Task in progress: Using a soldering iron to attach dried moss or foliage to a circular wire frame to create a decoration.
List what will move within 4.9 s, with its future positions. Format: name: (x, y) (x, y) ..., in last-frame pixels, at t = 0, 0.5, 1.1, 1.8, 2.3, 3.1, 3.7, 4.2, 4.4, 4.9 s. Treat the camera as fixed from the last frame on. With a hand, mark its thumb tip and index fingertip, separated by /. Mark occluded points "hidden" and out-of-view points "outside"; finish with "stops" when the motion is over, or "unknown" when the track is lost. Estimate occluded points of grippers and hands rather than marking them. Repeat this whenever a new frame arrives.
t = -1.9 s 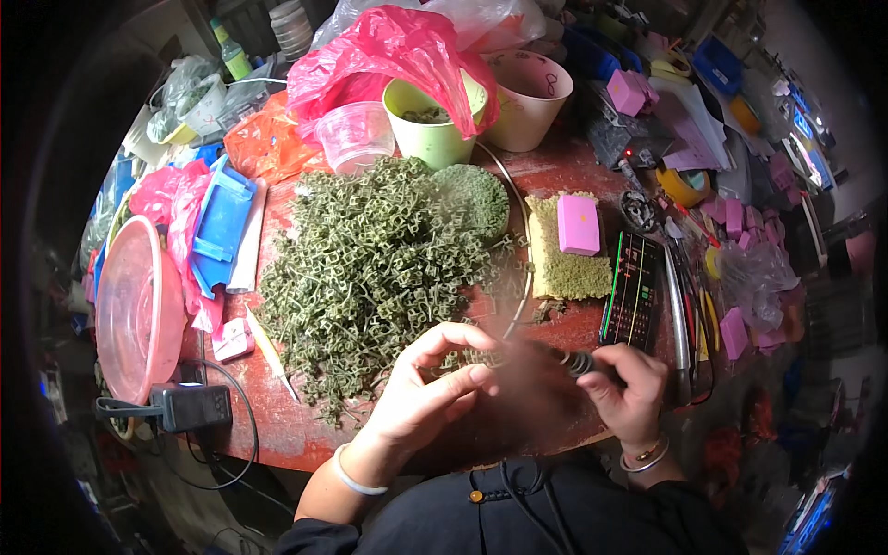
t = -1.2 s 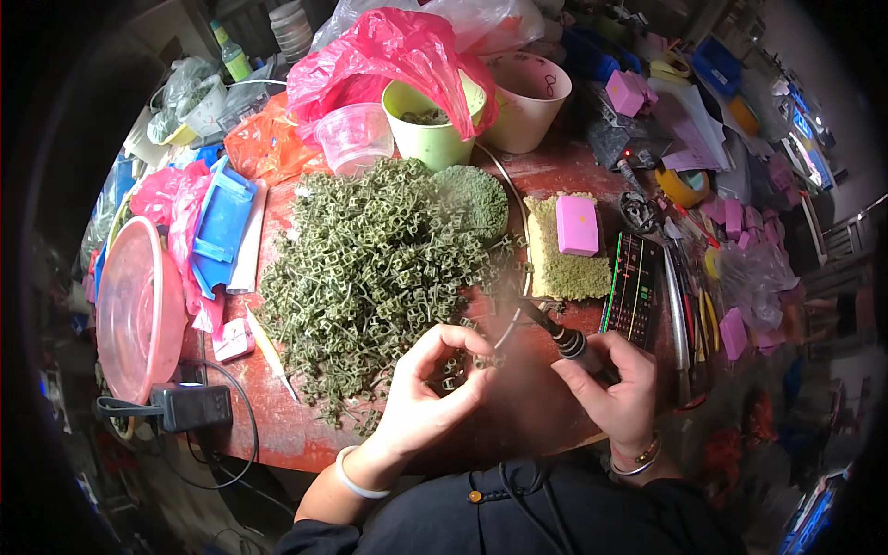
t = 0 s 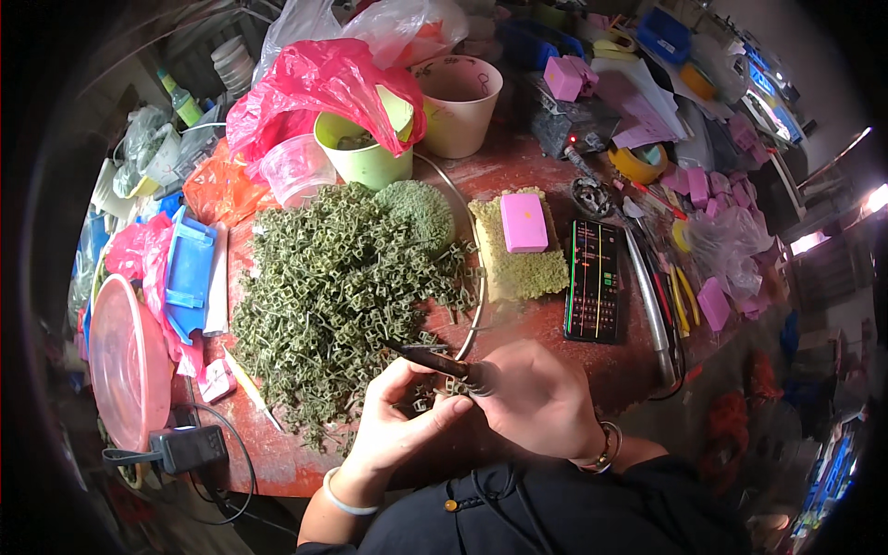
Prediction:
soldering iron: (481, 377) (590, 264) (649, 226) (530, 342) (559, 329) (623, 278) (605, 287) (631, 287) (603, 326) (559, 325)
small green foliage sprig: (458, 387) (452, 388) (450, 388) (446, 384) (447, 385) (442, 386) (440, 384) stops
black smartphone: (594, 280) (594, 280) (594, 280) (594, 280) (594, 280) (594, 278) (594, 276) (598, 278) (612, 277) (612, 277)
left hand: (465, 406)/(450, 370) (459, 399)/(453, 377) (457, 399)/(448, 377) (455, 395)/(446, 378) (455, 398)/(446, 379) (453, 397)/(445, 381) (449, 392)/(441, 376) (447, 390)/(435, 375) stops
right hand: (479, 396)/(490, 374) (580, 279)/(580, 275) (638, 247)/(636, 246) (541, 363)/(561, 343) (566, 349)/(584, 334) (589, 313)/(628, 303) (572, 334)/(627, 295) (601, 329)/(645, 298) (574, 341)/(603, 326) (565, 348)/(587, 344)

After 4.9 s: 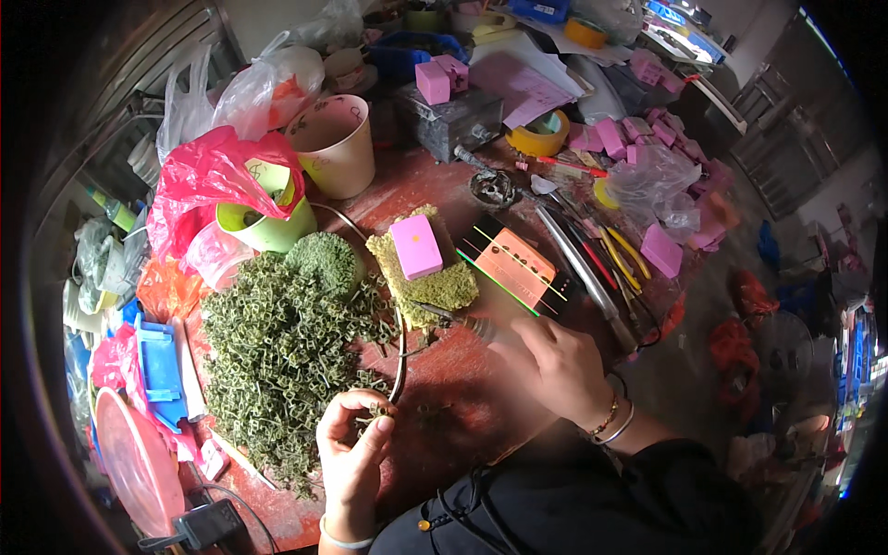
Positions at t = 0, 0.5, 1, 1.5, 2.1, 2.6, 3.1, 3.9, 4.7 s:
soldering iron: (484, 329) (425, 381) (386, 422) (385, 424) (384, 427) (385, 423) (391, 415) (398, 401) (487, 329)
small green foliage sprig: (379, 412) (391, 413) hidden hidden hidden hidden hidden (397, 420) (387, 412)
left hand: (390, 420)/(376, 405) (399, 421)/(386, 408) (413, 434)/(402, 419) (417, 433)/(406, 418) (417, 435)/(406, 419) (419, 435)/(406, 421) (416, 434)/(402, 415) (412, 426)/(397, 412) (398, 421)/(381, 405)
right hand: (496, 350)/(520, 339) (441, 402)/(447, 373) (415, 434)/(413, 407) (416, 436)/(416, 410) (416, 438)/(416, 413) (413, 435)/(416, 412) (415, 429)/(418, 405) (417, 420)/(425, 393) (501, 347)/(519, 332)

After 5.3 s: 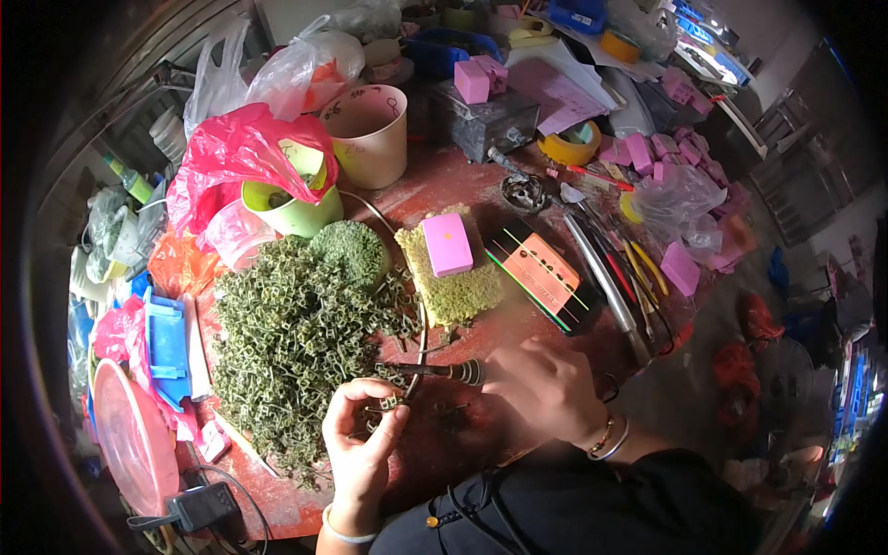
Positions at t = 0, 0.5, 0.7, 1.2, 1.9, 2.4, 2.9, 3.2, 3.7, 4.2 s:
soldering iron: (470, 372) (476, 373) (479, 351) (480, 353) (472, 348) (484, 350) (501, 333) (501, 335) (479, 379) (499, 386)
right hand: (487, 383)/(503, 355) (491, 378)/(498, 358) (510, 370)/(507, 349) (515, 373)/(510, 356) (497, 371)/(505, 352) (496, 369)/(514, 348) (515, 353)/(534, 339) (513, 354)/(532, 340) (483, 392)/(509, 374) (489, 404)/(516, 380)

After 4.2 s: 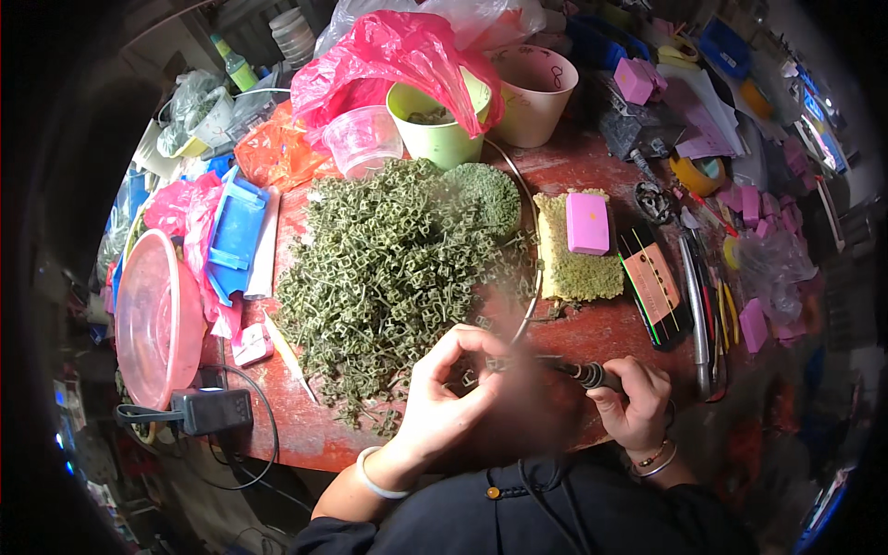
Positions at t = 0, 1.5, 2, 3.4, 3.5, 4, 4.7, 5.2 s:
soldering iron: (591, 375) (592, 376) (621, 332) (583, 378) (579, 379) (574, 379) (571, 379) (577, 319)
small green foliage sprig: (491, 366) (496, 364) (494, 363) (495, 360) (495, 360) (495, 359) (495, 359) (473, 354)
left hand: (503, 377)/(498, 356) (498, 374)/(497, 357) (499, 374)/(501, 354) (496, 374)/(496, 352) (497, 373)/(498, 351) (498, 372)/(497, 352) (498, 371)/(498, 351) (489, 360)/(490, 349)
right hand: (579, 389)/(605, 374) (580, 391)/(608, 374) (615, 349)/(638, 344) (569, 393)/(601, 378) (567, 395)/(600, 379) (564, 395)/(598, 381) (562, 396)/(596, 381) (576, 342)/(600, 347)

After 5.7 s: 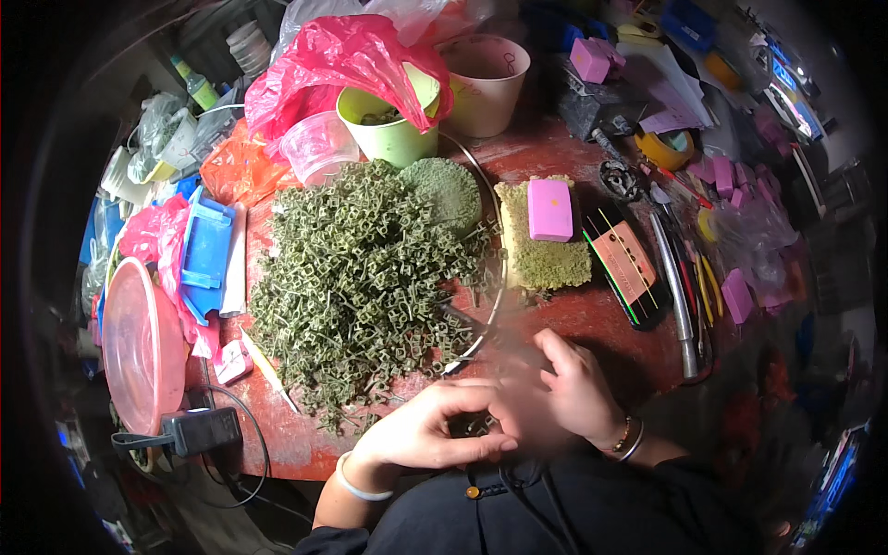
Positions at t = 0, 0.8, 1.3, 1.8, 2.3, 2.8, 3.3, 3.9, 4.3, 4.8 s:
soldering iron: (513, 347) (517, 328) (519, 330) (538, 337) (552, 326) (593, 336) (569, 359) (562, 359) (570, 358) (608, 317)
small green foliage sprig: (475, 425) (489, 380) (486, 368) (487, 361) (472, 362) (461, 354) stops
left hand: (504, 451)/(508, 439) (501, 394)/(495, 367) (486, 376)/(478, 361) (495, 382)/(489, 346) (485, 374)/(480, 348) (476, 363)/(473, 335) (475, 367)/(472, 342) (475, 368)/(473, 345) (473, 364)/(472, 340) (467, 362)/(463, 338)
right hand: (507, 380)/(532, 355) (508, 383)/(526, 356) (518, 377)/(533, 357) (522, 372)/(543, 361) (551, 346)/(574, 328) (588, 348)/(616, 335) (561, 377)/(599, 357) (556, 377)/(593, 358) (560, 378)/(599, 359) (599, 333)/(630, 327)

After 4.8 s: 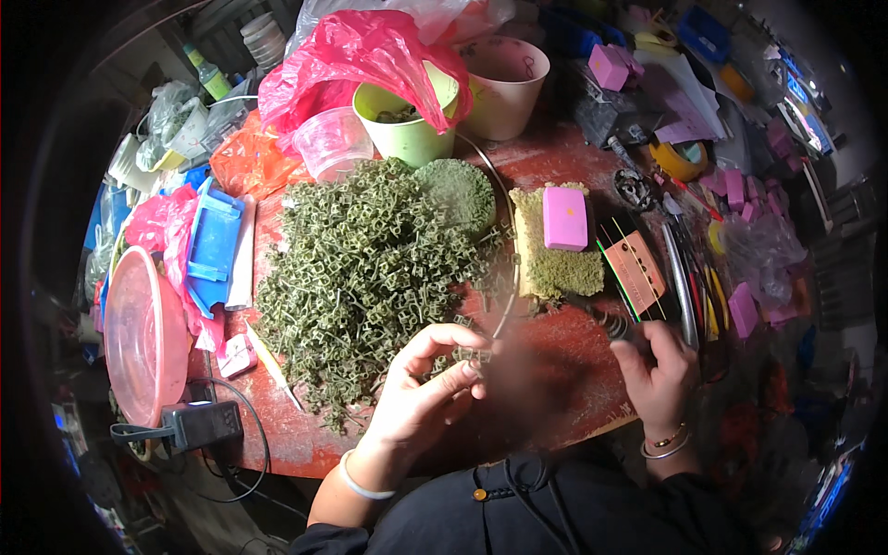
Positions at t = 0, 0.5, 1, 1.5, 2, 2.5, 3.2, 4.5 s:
soldering iron: (615, 326) (572, 369) (567, 368) (574, 368) (510, 374) (516, 330) (525, 328) (551, 334)
small green foliage sprig: (469, 357) (468, 357) (468, 357) (471, 356) (473, 376) (468, 384) (488, 373) (485, 374)
left hand: (475, 367)/(471, 343) (468, 366)/(470, 340) (471, 368)/(473, 342) (478, 368)/(474, 344) (490, 386)/(489, 359) (473, 398)/(467, 372) (496, 388)/(494, 365) (493, 387)/(487, 367)
right hand: (606, 342)/(636, 337) (560, 388)/(598, 366) (554, 389)/(593, 365) (558, 390)/(596, 364) (523, 390)/(528, 364) (513, 365)/(532, 348) (518, 380)/(547, 344) (539, 379)/(550, 347)

